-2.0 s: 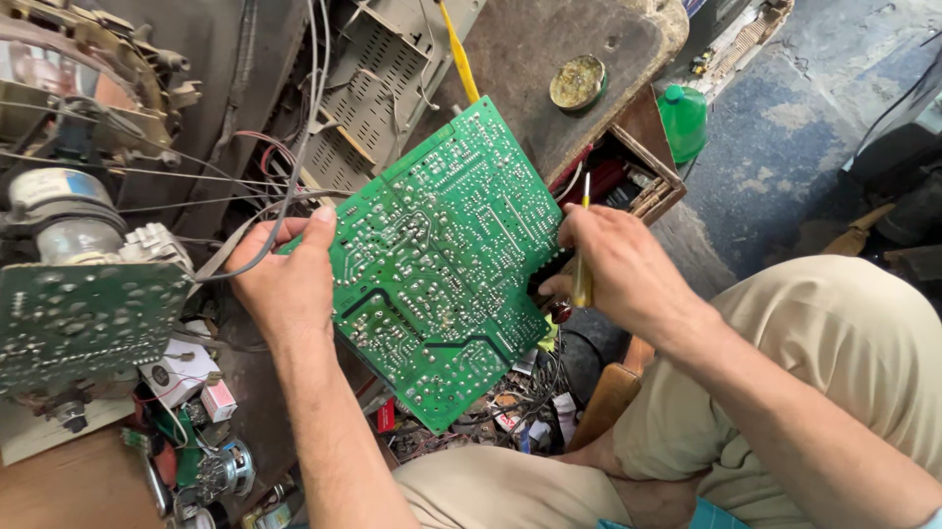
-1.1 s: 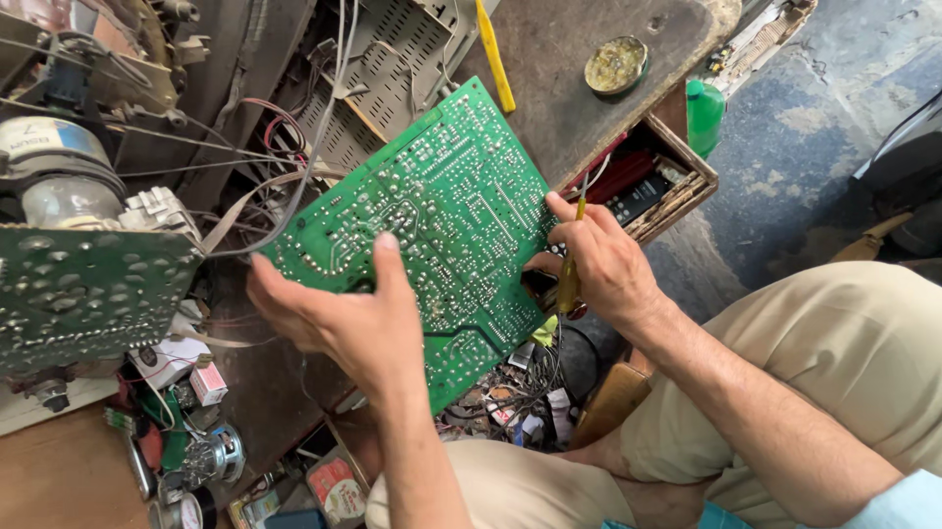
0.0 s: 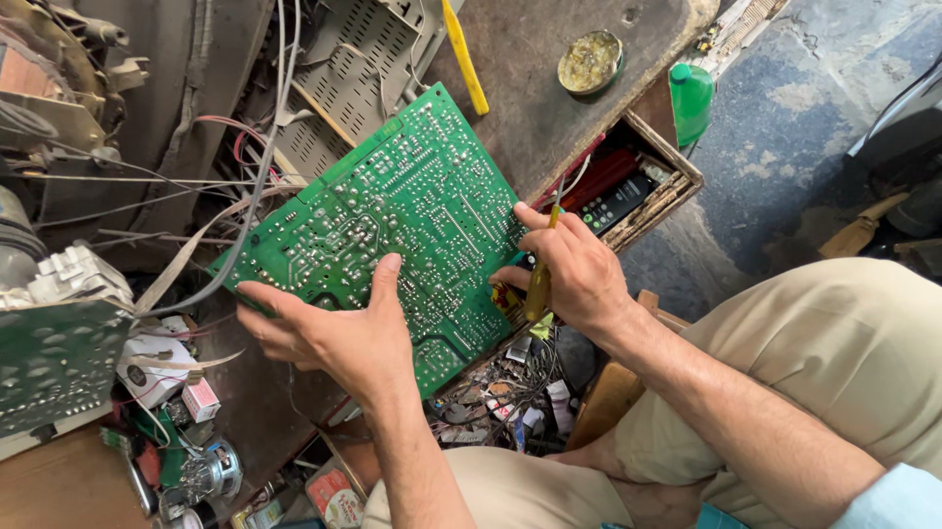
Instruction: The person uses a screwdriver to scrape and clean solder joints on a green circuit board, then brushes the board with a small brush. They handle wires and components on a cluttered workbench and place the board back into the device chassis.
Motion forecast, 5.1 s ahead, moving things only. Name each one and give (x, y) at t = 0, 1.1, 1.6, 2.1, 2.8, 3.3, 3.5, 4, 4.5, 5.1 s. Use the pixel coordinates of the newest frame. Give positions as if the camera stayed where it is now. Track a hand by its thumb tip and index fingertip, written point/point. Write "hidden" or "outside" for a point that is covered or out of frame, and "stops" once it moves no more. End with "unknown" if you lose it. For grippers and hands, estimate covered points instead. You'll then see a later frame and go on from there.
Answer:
large green circuit board: (395, 242) (370, 309) (369, 324) (375, 278) (380, 272) (380, 273) (379, 274) (394, 238) (431, 219) (449, 216)
yellow-handled screwdriver: (546, 257) (547, 272) (546, 272) (554, 254) (551, 259) (549, 260) (551, 260) (555, 244) (657, 176) (596, 199)
left hand: (394, 262)/(236, 289) (289, 381)/(274, 345) (288, 381)/(272, 341) (306, 371)/(283, 339) (313, 363)/(286, 336) (307, 363)/(283, 334) (308, 363)/(283, 335) (328, 327)/(306, 309) (362, 288)/(348, 276) (382, 298)/(371, 245)
right hand: (499, 279)/(530, 243) (500, 294)/(530, 256) (503, 288)/(527, 256) (502, 285)/(537, 235) (501, 291)/(533, 242) (499, 295)/(534, 242) (500, 294)/(535, 241) (507, 272)/(539, 220) (652, 181)/(669, 140) (534, 100)/(578, 99)

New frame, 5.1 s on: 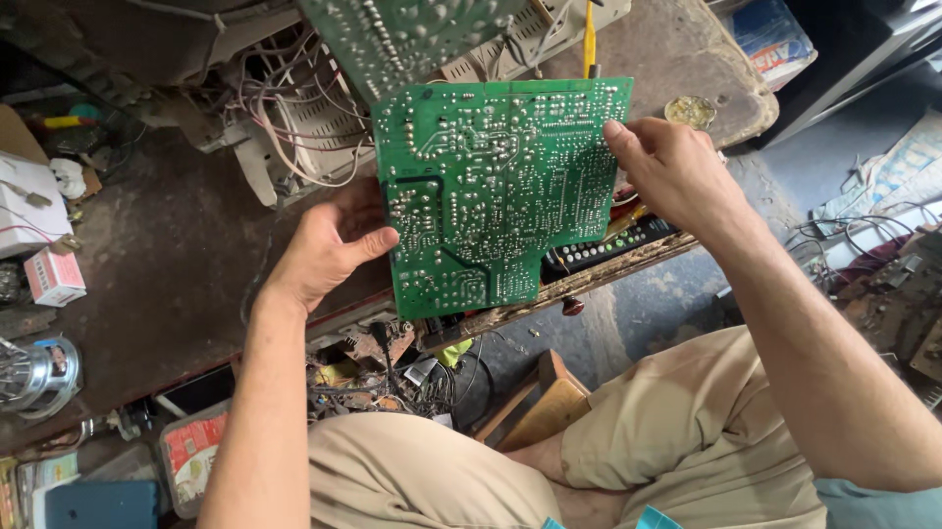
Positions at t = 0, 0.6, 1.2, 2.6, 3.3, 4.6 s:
large green circuit board: (493, 191) (566, 291) (486, 185) (424, 123) stops
left hand: (399, 237)/(396, 189) (429, 382)/(403, 264) (360, 180)/(369, 142) (315, 119)/(315, 117) (364, 54)/(363, 33) (323, 31)/(329, 25)
right hand: (612, 128)/(624, 150) (773, 245)/(733, 256) (656, 133)/(613, 154) (635, 88)/(629, 133) (625, 112)/(641, 145) (604, 100)/(619, 134)

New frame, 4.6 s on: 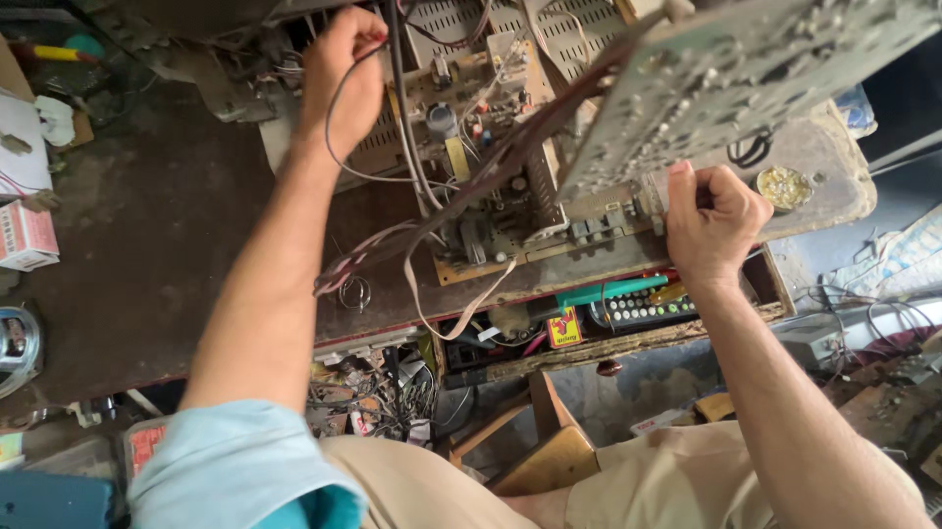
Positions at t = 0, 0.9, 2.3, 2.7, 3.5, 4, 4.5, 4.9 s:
left hand: (388, 15)/(395, 10) (419, 91)/(408, 76) (406, 92)/(408, 84) (415, 98)/(415, 87) (413, 81)/(432, 77) (418, 88)/(429, 78) (429, 96)/(431, 80) (429, 90)/(438, 74)
right hand: (679, 149)/(685, 187) (678, 164)/(679, 195) (675, 157)/(677, 189) (682, 158)/(684, 190) (677, 165)/(679, 192) (669, 168)/(691, 203) (671, 173)/(691, 203) (668, 158)/(695, 198)

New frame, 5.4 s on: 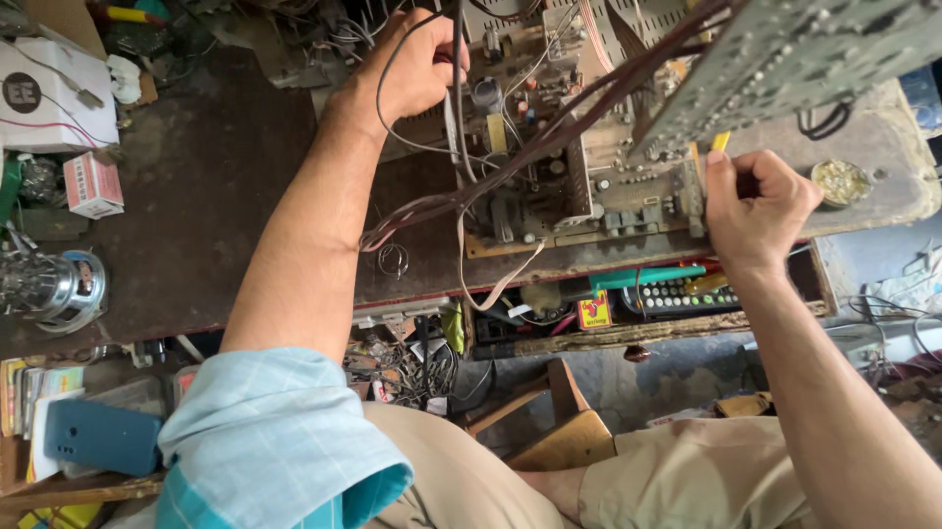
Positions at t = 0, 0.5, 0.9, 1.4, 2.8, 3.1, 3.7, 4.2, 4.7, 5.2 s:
black power cord with plug: hidden hidden (311, 266) (320, 276) outside outside outside (203, 425) (230, 355) (222, 365)
right hand: (712, 132)/(723, 169) (726, 120)/(727, 167) (830, 202)/(774, 250) outside outside outside (578, 526)/(568, 493) outside/(412, 496) (415, 312)/(412, 230) (468, 324)/(472, 285)

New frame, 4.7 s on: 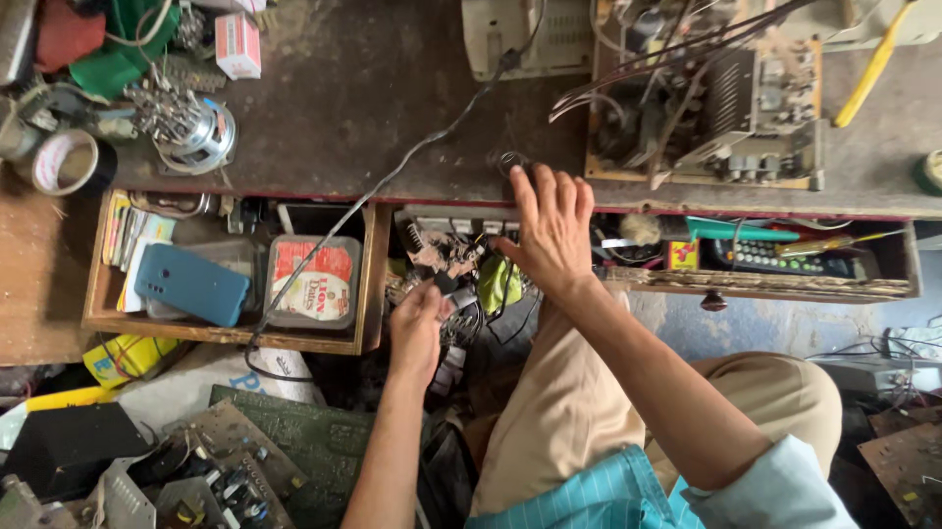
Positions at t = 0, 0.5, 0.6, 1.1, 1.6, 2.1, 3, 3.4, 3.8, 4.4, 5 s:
left hand: (440, 275)/(450, 267) (440, 243)/(444, 238) (439, 244)/(443, 240) (435, 235)/(429, 233) (418, 247)/(442, 240) (422, 213)/(436, 196) (595, 198)/(569, 207) (579, 185)/(558, 201) (581, 185)/(559, 203) (593, 202)/(568, 225) (601, 247)/(591, 255)
right hand: (491, 240)/(516, 156) (546, 256)/(567, 215) (582, 272)/(606, 237) (645, 318)/(674, 295) (697, 350)/(730, 327) (679, 369)/(705, 345) (862, 138)/(852, 136) (845, 155)/(835, 156) (859, 151)/(841, 160) (885, 154)/(848, 177) (730, 239)/(743, 264)

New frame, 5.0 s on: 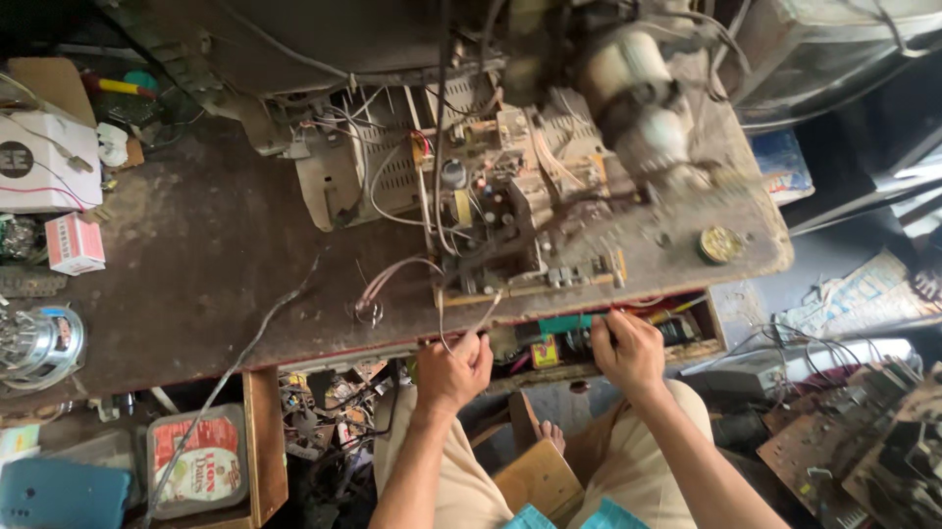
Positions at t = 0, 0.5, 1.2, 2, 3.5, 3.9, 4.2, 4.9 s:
left hand: (488, 335)/(481, 344) (490, 349)/(479, 365) (488, 341)/(489, 331) (493, 335)/(488, 342) (494, 310)/(476, 333) (493, 315)/(476, 336) stops
right hand: (591, 308)/(607, 328) (594, 325)/(609, 344) (588, 317)/(605, 335) (595, 308)/(615, 331) (573, 294)/(596, 308) (577, 297)/(597, 312) (579, 298)/(601, 316) (581, 300)/(603, 320)

